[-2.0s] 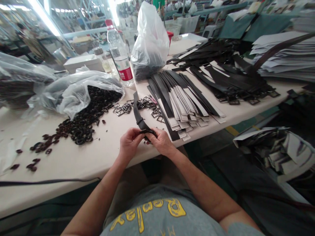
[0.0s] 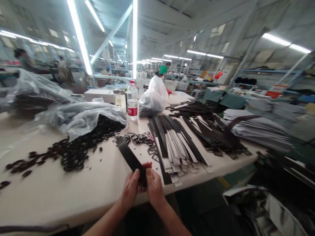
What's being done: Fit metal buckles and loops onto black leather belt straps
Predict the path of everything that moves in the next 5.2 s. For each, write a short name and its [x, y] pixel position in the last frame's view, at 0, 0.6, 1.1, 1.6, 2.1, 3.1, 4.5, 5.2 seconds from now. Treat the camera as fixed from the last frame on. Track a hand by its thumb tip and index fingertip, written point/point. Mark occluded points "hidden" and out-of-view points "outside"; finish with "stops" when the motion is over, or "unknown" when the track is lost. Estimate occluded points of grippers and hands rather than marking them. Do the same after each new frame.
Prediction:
black leather strap with buckle: [132, 161] [129, 156] [160, 141] [202, 130] [209, 133] hidden hidden hidden
black leather strap: hidden hidden hidden hidden hidden [186, 130] [143, 200] [149, 194]
left hand: [139, 167]/[147, 164] [137, 171]/[145, 163] [148, 177]/[150, 166] [147, 177]/[149, 169] [149, 179]/[150, 174] [150, 180]/[153, 178] [119, 192]/[116, 195] [141, 193]/[142, 203]
right hand: [147, 167]/[140, 175] [145, 166]/[138, 170] [175, 150]/[173, 157] [209, 125]/[205, 135] [213, 134]/[209, 140] [187, 138]/[191, 140] [173, 201]/[173, 200] [147, 200]/[149, 187]

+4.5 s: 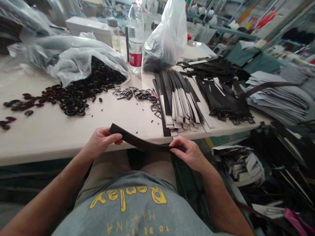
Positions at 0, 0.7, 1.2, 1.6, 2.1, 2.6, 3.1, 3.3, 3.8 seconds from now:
black leather strap: [145, 145] [151, 141] [151, 142] [157, 145] [176, 141] [180, 140] [175, 141] [173, 140] [170, 142]
bunch of metal buckles: [137, 94] [137, 94] [137, 94] [137, 94] [137, 94] [137, 94] [134, 93] [129, 93] [126, 94]
left hand: [123, 136]/[120, 139] [143, 140]/[144, 147] [147, 143]/[147, 131] [154, 140]/[154, 140] [163, 124]/[162, 119] [144, 107]/[143, 107] [147, 110]/[146, 104] [134, 101]/[131, 102] [147, 93]/[146, 92]
right hand: [172, 148]/[171, 148] [148, 145]/[151, 137] [149, 144]/[151, 146] [156, 143]/[157, 147] [174, 141]/[174, 143] [177, 141]/[177, 142] [174, 144]/[173, 142] [170, 141]/[169, 140] [168, 144]/[167, 141]

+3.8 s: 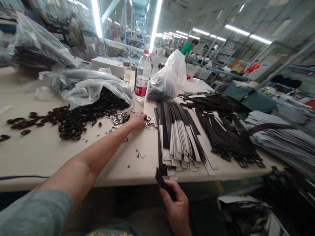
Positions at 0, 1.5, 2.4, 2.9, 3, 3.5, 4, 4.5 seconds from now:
black leather strap: [164, 185] [140, 162] [140, 161] [139, 162] [136, 164] [134, 169] [130, 183] [135, 177]
bunch of metal buckles: [127, 119] [109, 128] stops
small dark belt loop: hidden hidden [70, 122] [123, 153] [124, 154] [124, 158] [124, 175] [136, 177]
left hand: [147, 121]/[147, 119] [92, 128]/[92, 133] [72, 118]/[73, 126] [122, 151]/[125, 150] [125, 152]/[127, 150] [126, 154]/[128, 152] [129, 164]/[125, 172] [134, 174]/[142, 169]
right hand: [162, 188]/[161, 183] [138, 163]/[142, 162] [138, 163]/[141, 163] [139, 164]/[139, 166] [137, 166]/[136, 168] [137, 171]/[135, 175] [133, 184]/[131, 187] [138, 181]/[136, 181]

